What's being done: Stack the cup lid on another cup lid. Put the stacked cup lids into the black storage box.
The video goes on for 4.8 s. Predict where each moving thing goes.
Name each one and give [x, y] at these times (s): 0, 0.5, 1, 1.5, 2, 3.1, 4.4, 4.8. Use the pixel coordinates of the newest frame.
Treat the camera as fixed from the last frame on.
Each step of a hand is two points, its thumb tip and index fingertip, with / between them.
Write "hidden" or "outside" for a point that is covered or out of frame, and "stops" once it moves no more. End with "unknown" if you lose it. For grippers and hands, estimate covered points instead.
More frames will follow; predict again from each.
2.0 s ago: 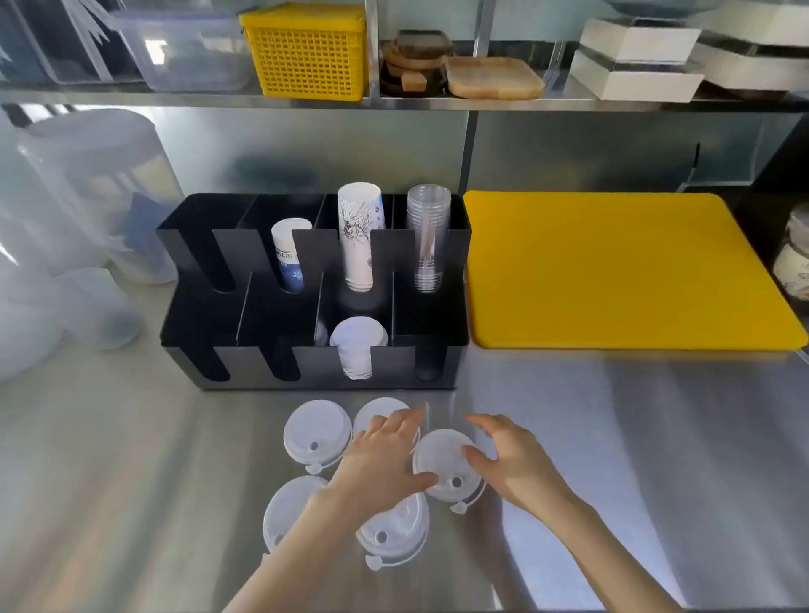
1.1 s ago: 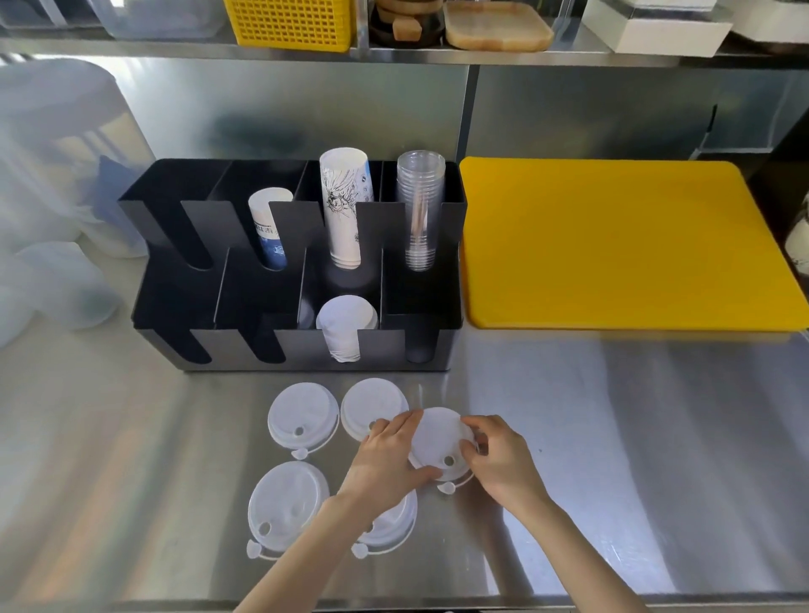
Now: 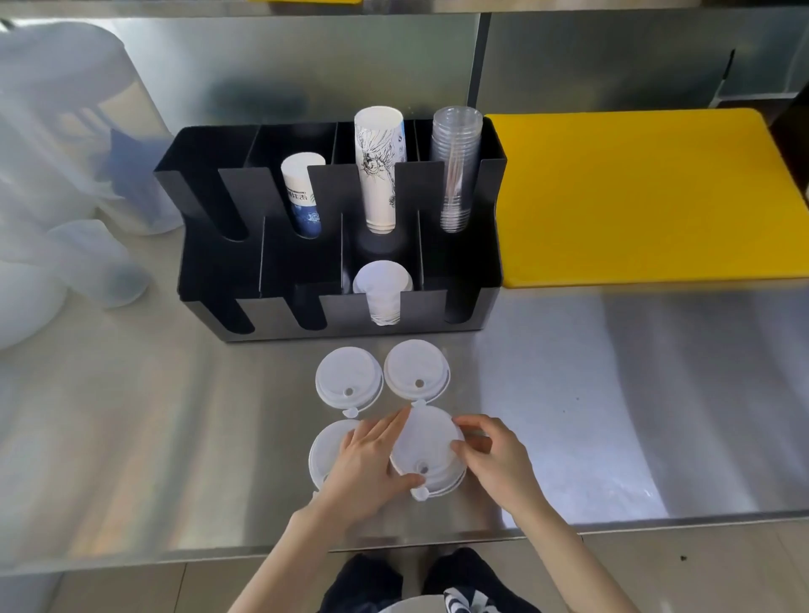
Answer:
white plastic cup lid: [338, 455] [338, 455] [338, 455] [338, 455] [339, 460] [338, 452] [427, 448] [426, 448]
left hand: [427, 471]/[412, 394] [424, 470]/[418, 399] [426, 467]/[415, 399] [336, 450]/[320, 412] [317, 456]/[313, 441] [308, 446]/[302, 442] [399, 440]/[401, 421] [400, 438]/[401, 417]
right hand: [452, 437]/[450, 415] [454, 446]/[453, 426] [446, 440]/[449, 409] [371, 431]/[371, 403] [355, 441]/[356, 413] [350, 422]/[346, 404] [455, 433]/[453, 417] [449, 434]/[450, 419]

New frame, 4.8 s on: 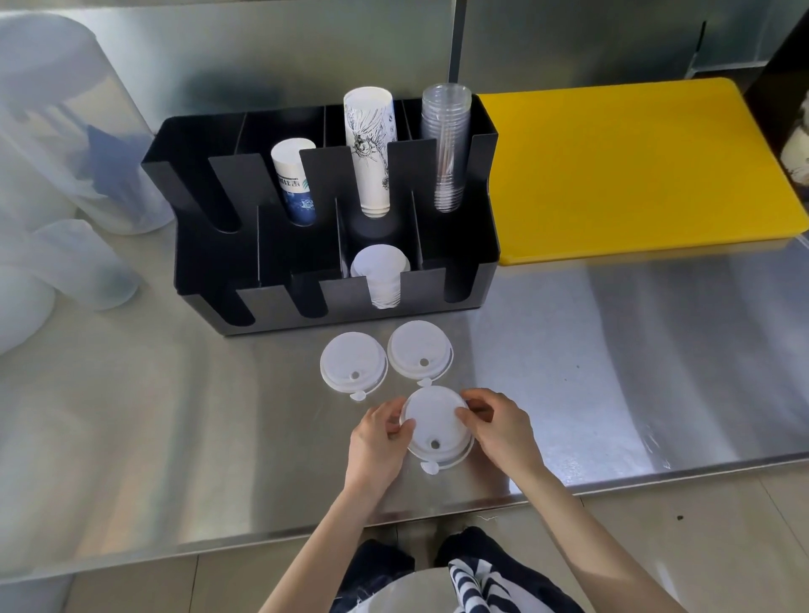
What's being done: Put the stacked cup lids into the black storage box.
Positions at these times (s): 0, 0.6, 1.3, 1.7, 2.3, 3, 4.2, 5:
white plastic cup lid: [420, 350] [420, 350] [423, 344] [422, 337] [427, 377] [433, 418] [429, 421] [424, 425]
left hand: [410, 414]/[409, 395] [400, 387]/[390, 369] [425, 355]/[410, 318] [426, 344]/[407, 303] [436, 401]/[408, 347] [434, 444]/[406, 388] [404, 424]/[398, 396] [386, 410]/[382, 388]
right hand: [458, 407]/[457, 393] [454, 368]/[450, 357] [434, 346]/[439, 330] [443, 332]/[444, 320] [450, 366]/[446, 357] [458, 407]/[456, 390] [443, 423]/[447, 391] [438, 395]/[444, 366]

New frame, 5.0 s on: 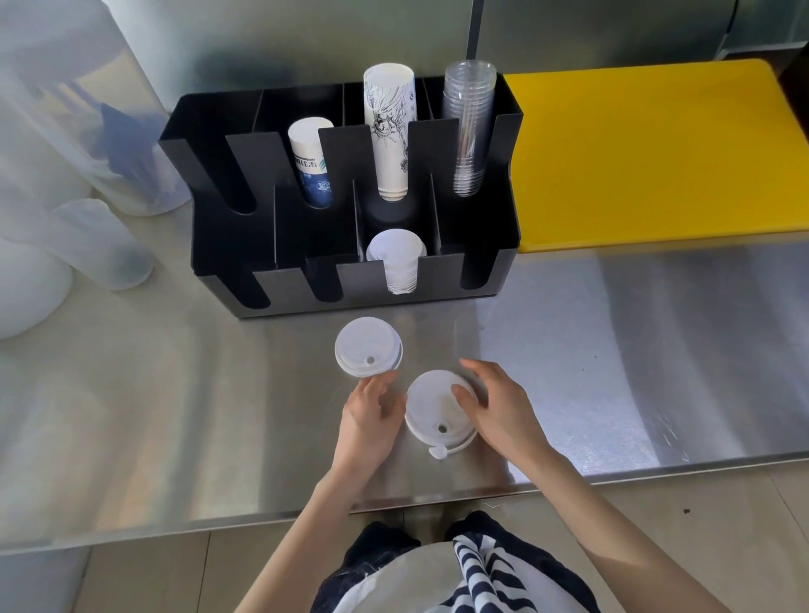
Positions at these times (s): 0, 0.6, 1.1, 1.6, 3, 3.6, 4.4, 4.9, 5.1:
white plastic cup lid: [369, 346] [367, 346] [365, 340] [402, 356] [442, 406] [444, 405] [426, 374] [426, 358] [420, 336]
left hand: [401, 396]/[397, 373] [357, 354]/[347, 360] [347, 345]/[343, 333] [374, 356]/[373, 345] [418, 408]/[411, 383] [426, 400]/[420, 390] [403, 378]/[398, 373] [406, 365]/[396, 335] [409, 350]/[386, 307]
right hand: [454, 381]/[459, 353] [401, 346]/[403, 354] [397, 337]/[393, 325] [436, 340]/[435, 340] [473, 395]/[477, 380] [472, 402]/[472, 389] [427, 416]/[417, 429] [432, 395]/[422, 412] [430, 372]/[421, 389]

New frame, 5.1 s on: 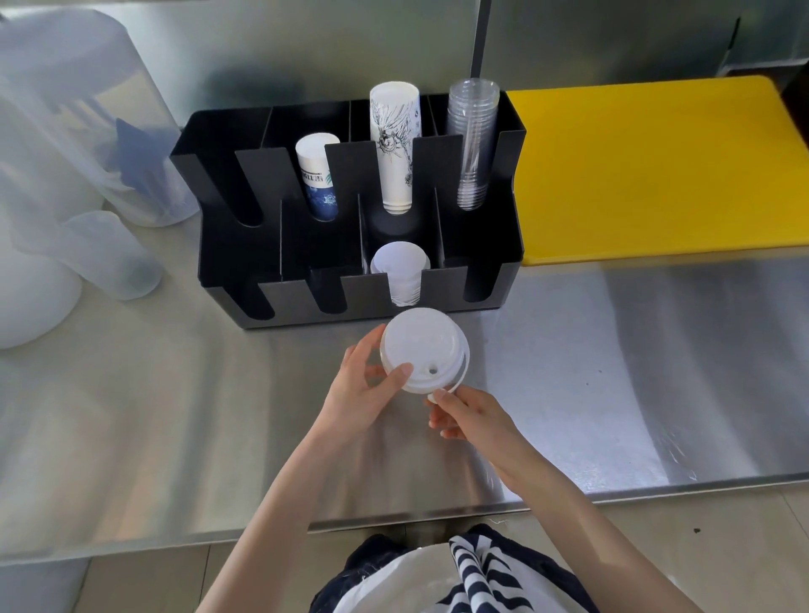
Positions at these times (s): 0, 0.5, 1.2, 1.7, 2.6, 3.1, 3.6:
white plastic cup lid: [423, 348] [412, 287] [386, 229] [393, 235] [406, 240] [404, 243] [402, 251]
left hand: [412, 362]/[389, 318] [408, 321]/[378, 253] [382, 255]/[356, 196] [390, 258]/[367, 201] [402, 258]/[387, 201] [407, 256]/[387, 201] [397, 255]/[382, 237]
right hand: [432, 384]/[423, 401] [419, 322]/[409, 338] [388, 266]/[377, 277] [392, 272]/[380, 281] [394, 276]/[384, 283] [397, 280]/[384, 291] [394, 286]/[386, 295]

